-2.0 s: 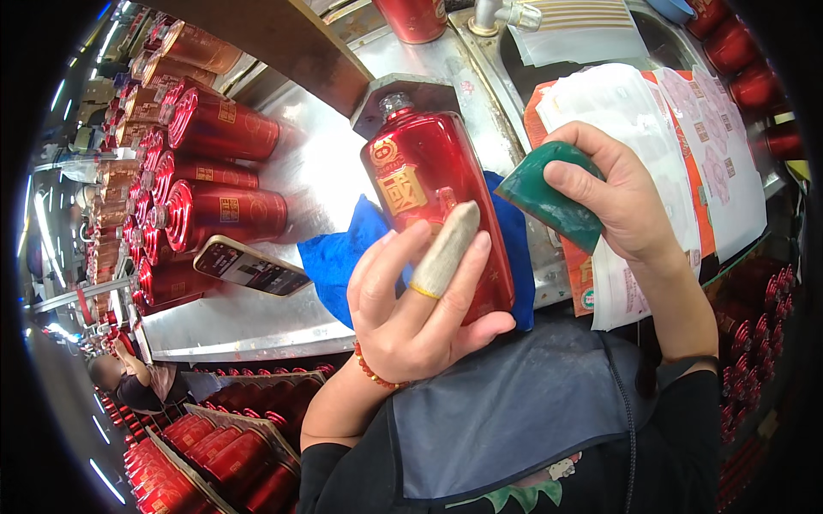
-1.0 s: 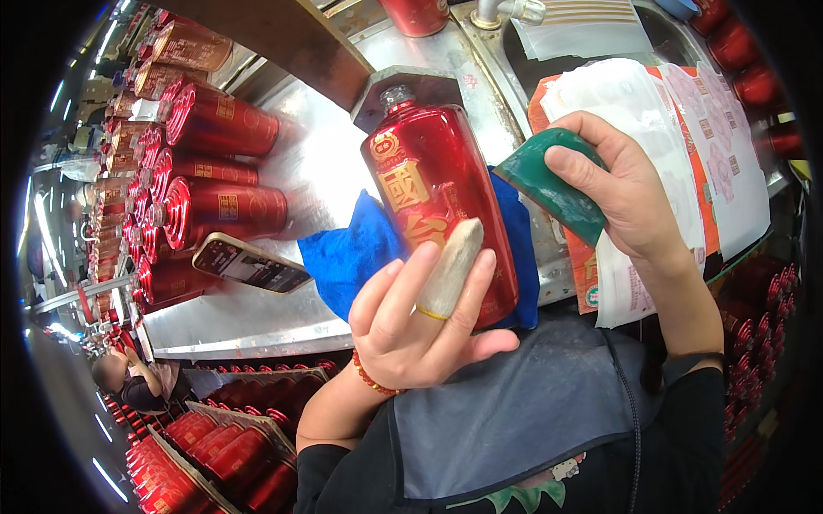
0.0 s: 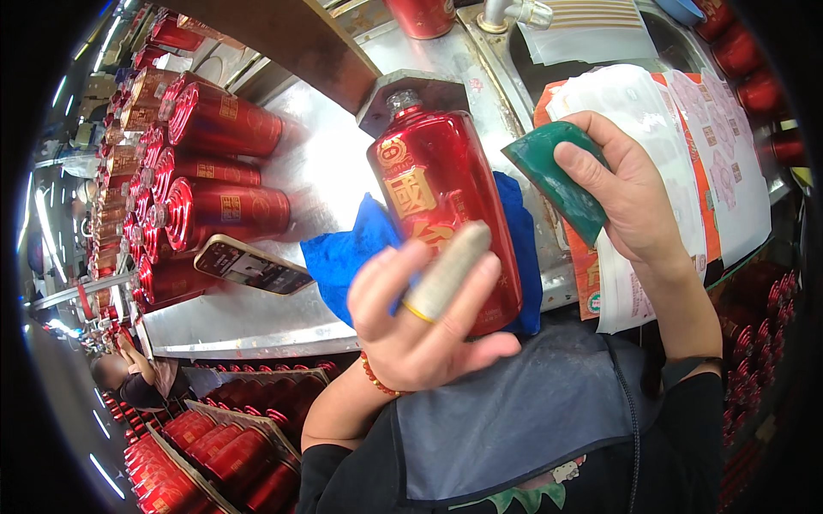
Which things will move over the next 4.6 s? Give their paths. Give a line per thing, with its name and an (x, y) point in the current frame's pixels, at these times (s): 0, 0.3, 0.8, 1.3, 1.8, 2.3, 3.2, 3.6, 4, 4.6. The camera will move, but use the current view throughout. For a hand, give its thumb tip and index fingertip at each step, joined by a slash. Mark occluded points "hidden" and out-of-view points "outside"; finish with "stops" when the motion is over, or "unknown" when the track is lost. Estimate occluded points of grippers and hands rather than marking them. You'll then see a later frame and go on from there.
red bottle with gold lettering: (445, 206) (446, 207) (447, 203) (449, 210) (442, 211) (448, 215) (446, 215) (446, 206) (455, 216) (463, 218)
green plastic squeegee: (559, 177) (547, 179) (547, 177) (529, 187) (488, 180) (462, 203) (574, 193) (577, 194) (548, 224) (486, 255)
left hand: (519, 335)/(484, 259) (525, 313)/(487, 236) (545, 318)/(502, 221) (482, 332)/(452, 277) (509, 332)/(379, 197) (528, 319)/(389, 183) (515, 310)/(441, 213) (515, 307)/(491, 215) (507, 328)/(395, 211) (500, 284)/(409, 206)
right hand: (558, 148)/(546, 141) (540, 158)/(534, 142) (540, 166)/(535, 141) (514, 195)/(516, 167) (525, 177)/(487, 147) (511, 207)/(459, 186) (561, 192)/(566, 172) (567, 198)/(572, 178) (543, 236)/(533, 207) (528, 265)/(479, 244)

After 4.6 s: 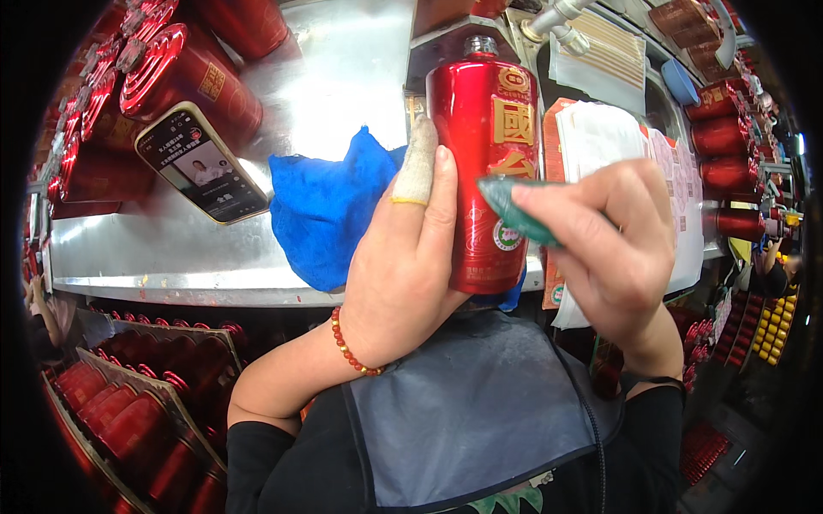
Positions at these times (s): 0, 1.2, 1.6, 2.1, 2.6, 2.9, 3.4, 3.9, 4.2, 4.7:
red bottle with gold lettering: (485, 173) (477, 172) (471, 171) (465, 168) (457, 168) (456, 168) (470, 171) (476, 172) stops
green plastic squeegee: (517, 209) (542, 229) (538, 234) (542, 223) (571, 203) (568, 213) (528, 290) (548, 269) (525, 249) (524, 278)
left hand: (483, 255)/(448, 140) (478, 259)/(435, 140) (471, 259)/(424, 137) (468, 267)/(415, 141) (460, 269)/(403, 144) (461, 265)/(399, 142) (471, 256)/(415, 130) (477, 252)/(444, 136) (484, 255)/(448, 146) (474, 261)/(436, 150)
right hand: (545, 231)/(529, 192) (553, 255)/(545, 223) (546, 257)/(544, 229) (549, 244)/(553, 217) (555, 212)/(566, 186) (552, 219)/(555, 197) (536, 299)/(532, 286) (539, 287)/(539, 260) (551, 268)/(533, 235) (539, 299)/(524, 267)

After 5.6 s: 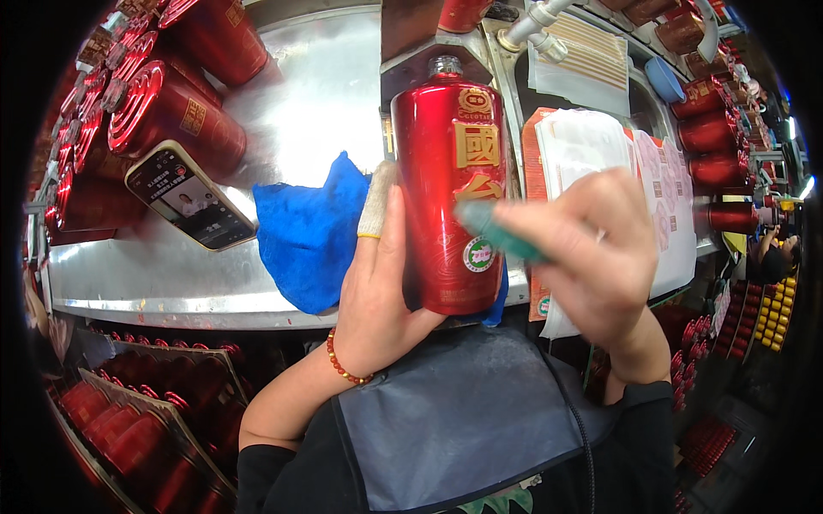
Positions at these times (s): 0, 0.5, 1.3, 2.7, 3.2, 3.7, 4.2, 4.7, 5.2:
red bottle with gold lettering: (453, 193) (453, 192) (446, 192) (448, 192) (447, 193) (440, 192) (426, 190) (413, 186) (412, 186)
green plastic squeegee: (499, 230) (511, 217) (517, 239) (510, 169) (500, 192) (549, 134) (562, 125) (661, 302) (683, 230)
left hand: (454, 285)/(395, 178) (454, 282)/(397, 175) (454, 283)/(393, 178) (457, 291)/(395, 178) (460, 294)/(393, 183) (450, 291)/(390, 183) (443, 295)/(432, 204) (417, 276)/(362, 188) (413, 274)/(365, 187)
right hand: (527, 245)/(513, 213) (528, 235)/(514, 203) (523, 255)/(514, 228) (537, 182)/(516, 139) (522, 191)/(503, 146) (531, 153)/(533, 122) (550, 135)/(555, 116) (673, 253)/(655, 280) (685, 202)/(684, 212)

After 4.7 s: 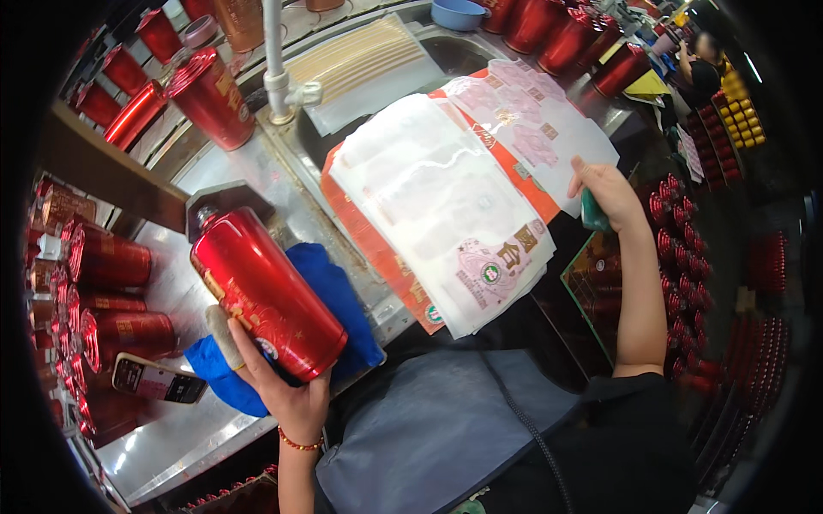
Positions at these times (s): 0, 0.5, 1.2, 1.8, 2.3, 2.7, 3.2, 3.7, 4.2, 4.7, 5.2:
green plastic squeegee: (593, 211) (585, 122) (578, 116) (572, 95) (569, 98) (572, 102) (573, 89) (484, 61) stops
pink translucent decal with gold print: hidden hidden hidden hidden (549, 82) (558, 81) (557, 79) (454, 60) (461, 61) (467, 63) hidden
right hand: (570, 158)/(573, 195) (566, 98)/(575, 106) (550, 97)/(574, 103) (549, 85)/(551, 84) (557, 78)/(559, 74) (560, 83)/(564, 78) (560, 56)/(563, 55) (458, 56)/(461, 58) (464, 50)/(485, 47) (471, 39)/(479, 40) (466, 43)/(476, 41)

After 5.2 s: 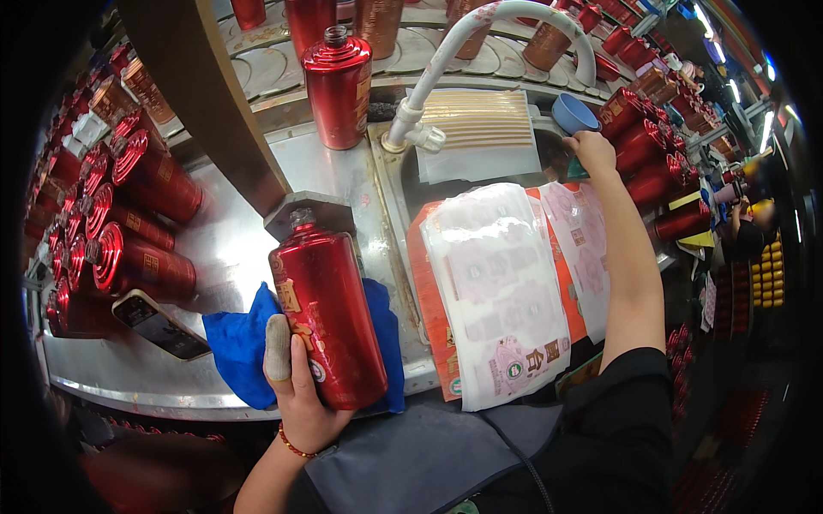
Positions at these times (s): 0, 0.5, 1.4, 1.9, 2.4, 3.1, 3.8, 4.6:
red bottle with gold lettering: (328, 317) (328, 315) (327, 316) (323, 320) (303, 310) (331, 315) stops
green plastic squeegee: (575, 167) (567, 177) (469, 403) (420, 439) (421, 431) (429, 379) (427, 384) (424, 388)
pink translucent decal with gold print: hidden hidden (404, 379) (364, 412) (372, 402) (347, 309) (334, 318) (333, 321)
left hand: (357, 385)/(290, 337) (367, 385)/(294, 335) (368, 383)/(291, 305) (365, 386)/(301, 308) (357, 409)/(338, 398) (345, 349)/(286, 285) (307, 337)/(303, 286) (305, 340)/(305, 287)
right hand: (564, 141)/(573, 143) (556, 175)/(548, 172) (429, 368)/(422, 358) (405, 401)/(375, 390) (363, 366)/(353, 359) (358, 339)/(364, 262) (357, 353)/(360, 270) (354, 355)/(359, 269)

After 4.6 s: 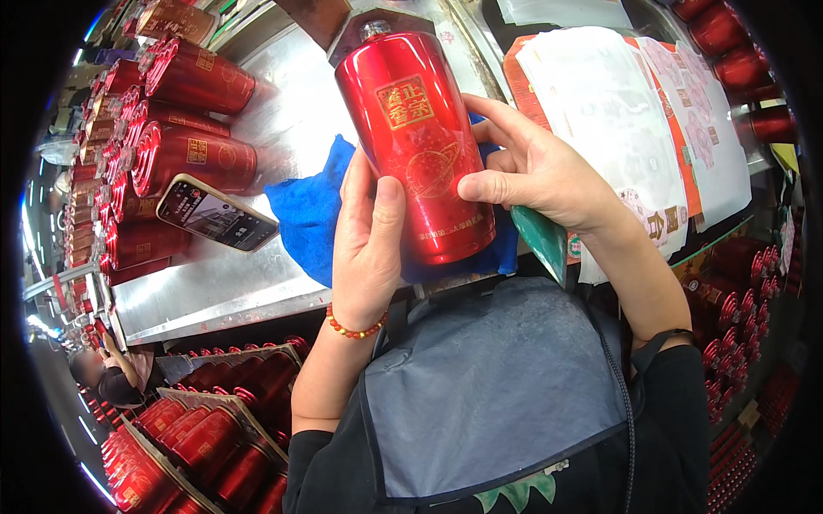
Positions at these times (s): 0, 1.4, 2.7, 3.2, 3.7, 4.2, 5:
green plastic squeegee: (543, 242) (676, 287) (709, 170) (716, 173) (728, 170) (723, 183) (716, 195)
pink translucent decal with gold print: (426, 157) (699, 244) hidden hidden hidden hidden hidden
left hand: (391, 176)/(387, 124) (312, 181)/(303, 110) (285, 211)/(270, 158) (281, 208)/(270, 158) (283, 208)/(270, 156) (281, 209)/(267, 157) (313, 235)/(301, 172)
right hand: (457, 189)/(452, 104) (706, 259)/(708, 250) (696, 136)/(715, 132) (696, 142)/(723, 121) (708, 145)/(728, 122) (707, 146)/(714, 141) (714, 150)/(713, 145)

